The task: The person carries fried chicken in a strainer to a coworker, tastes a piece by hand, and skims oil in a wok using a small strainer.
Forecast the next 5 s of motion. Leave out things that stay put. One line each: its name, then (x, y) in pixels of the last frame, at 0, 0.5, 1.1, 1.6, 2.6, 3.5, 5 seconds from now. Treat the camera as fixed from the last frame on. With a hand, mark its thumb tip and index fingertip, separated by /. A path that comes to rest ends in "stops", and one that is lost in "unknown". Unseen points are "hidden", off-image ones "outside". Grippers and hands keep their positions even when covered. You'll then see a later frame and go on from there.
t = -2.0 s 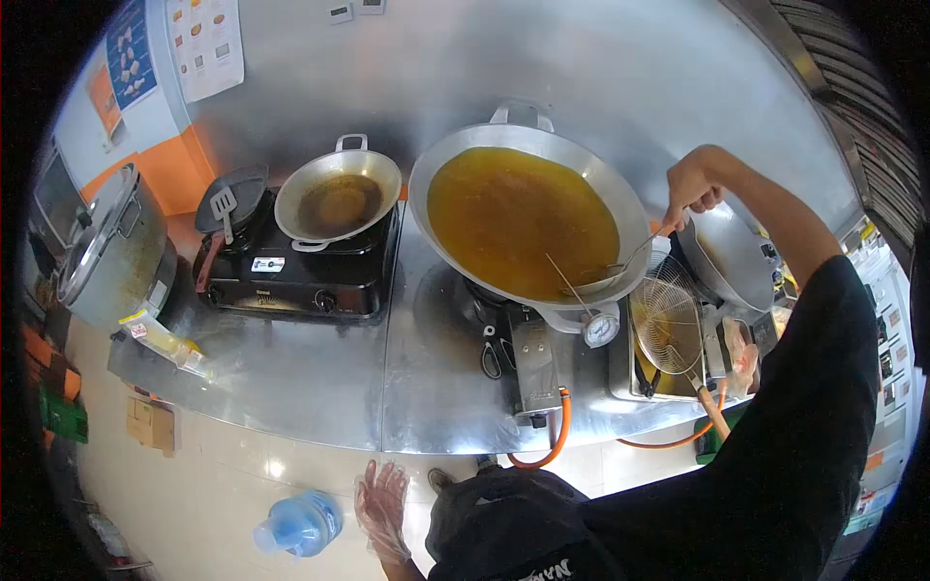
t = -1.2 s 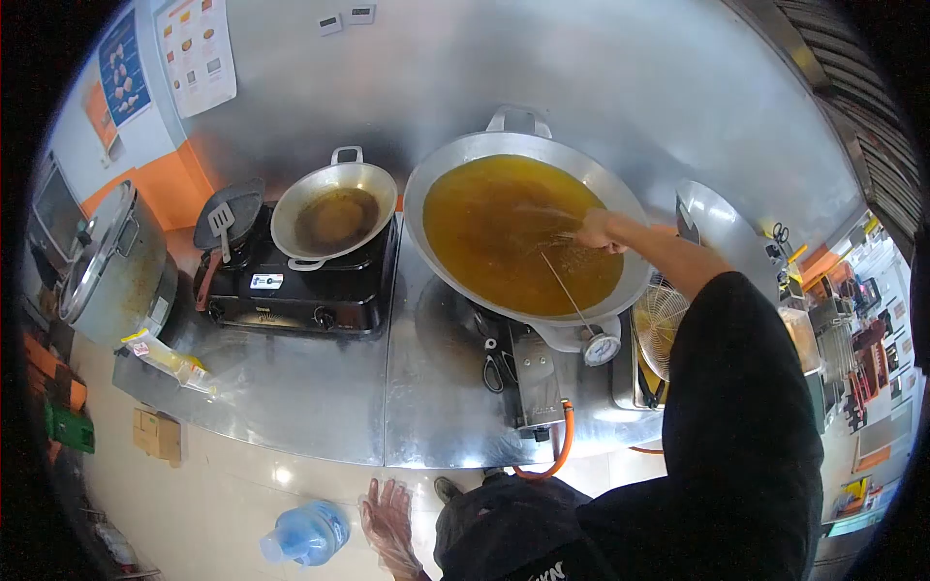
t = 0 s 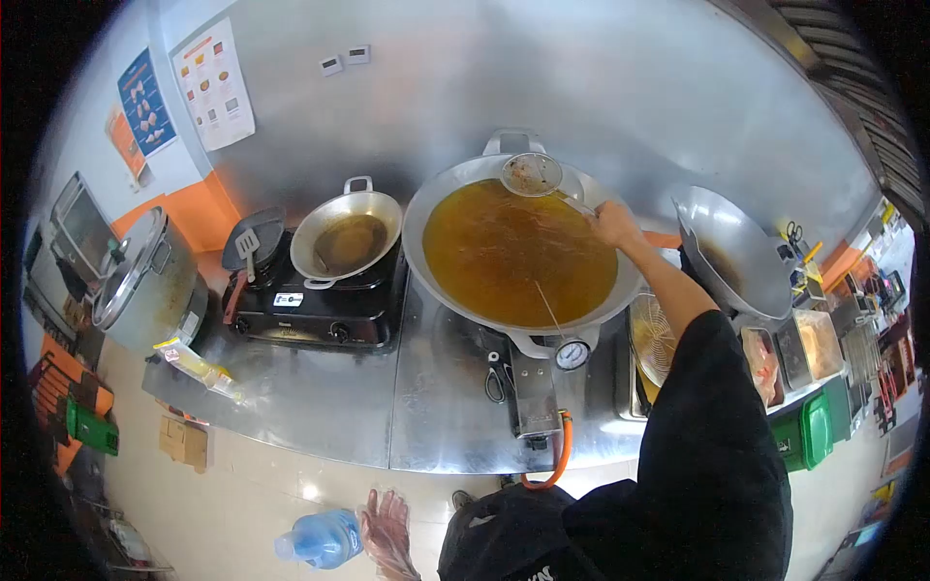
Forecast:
small metal mesh strainer: (533, 176) (583, 234) (678, 337) (671, 349) (566, 314) (501, 255) (579, 197)
left hand: (358, 513)/(373, 491) (378, 481)/(400, 465) unknown
right hand: (584, 216)/(598, 222) (653, 286)/(658, 289) (717, 417)/(715, 399) (722, 410)/(718, 396) (647, 241)/(662, 236) (541, 255)/(555, 261) (643, 251)/(651, 256)

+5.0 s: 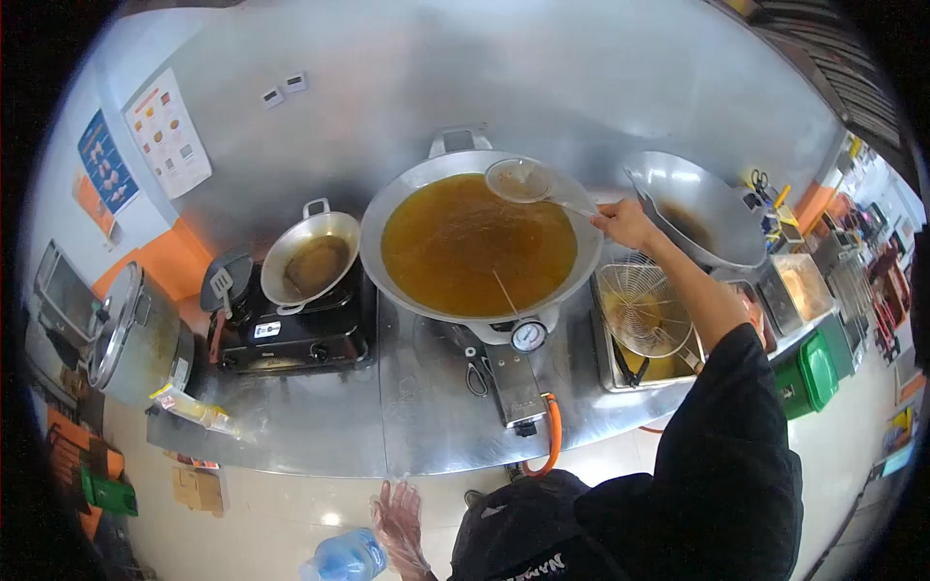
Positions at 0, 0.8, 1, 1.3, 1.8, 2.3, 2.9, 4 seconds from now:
small metal mesh strainer: (520, 182) (647, 304) (654, 295) (656, 290) (665, 258) (577, 237) (533, 257) (427, 213)
left hand: (371, 504)/(387, 483) (406, 456)/(428, 441) (404, 454)/(425, 440) (397, 464)/(418, 449) (388, 467)/(409, 452) (384, 480)/(401, 463) (363, 502)/(379, 485) (366, 526)/(375, 504)
right hand: (593, 222)/(603, 226) (690, 387)/(687, 369) (690, 386)/(688, 360) (692, 378)/(687, 359) (721, 347)/(727, 337) (654, 192)/(672, 179) (569, 224)/(580, 218) (510, 223)/(510, 219)

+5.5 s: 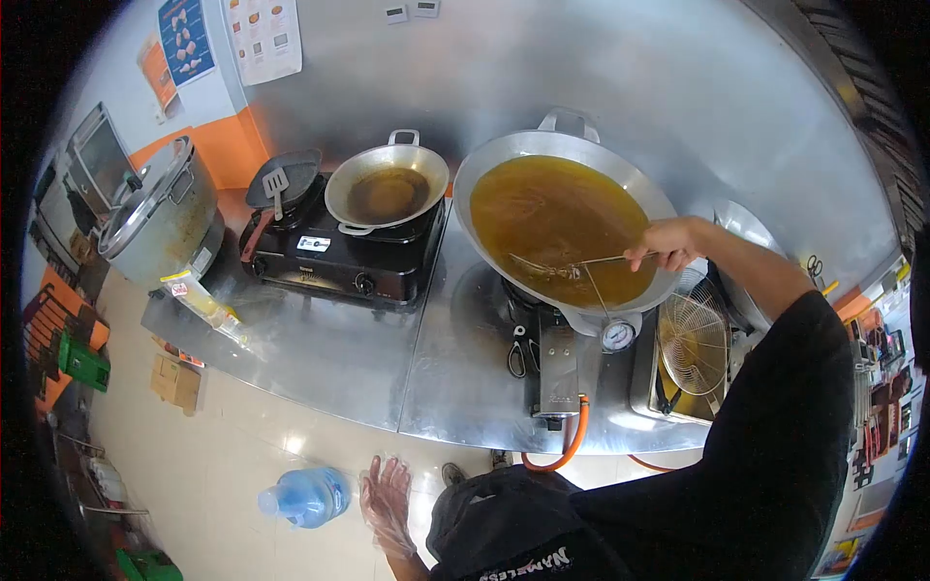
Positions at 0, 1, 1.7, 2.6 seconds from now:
small metal mesh strainer: (543, 267) (553, 172) (601, 202) (707, 353)
left hand: (361, 477)/(378, 459) (360, 478)/(376, 457) (372, 476)/(394, 459) (460, 508)/(480, 492)
right hand: (628, 258)/(637, 272) (604, 201)/(611, 202) (663, 248)/(667, 254) (701, 437)/(708, 415)

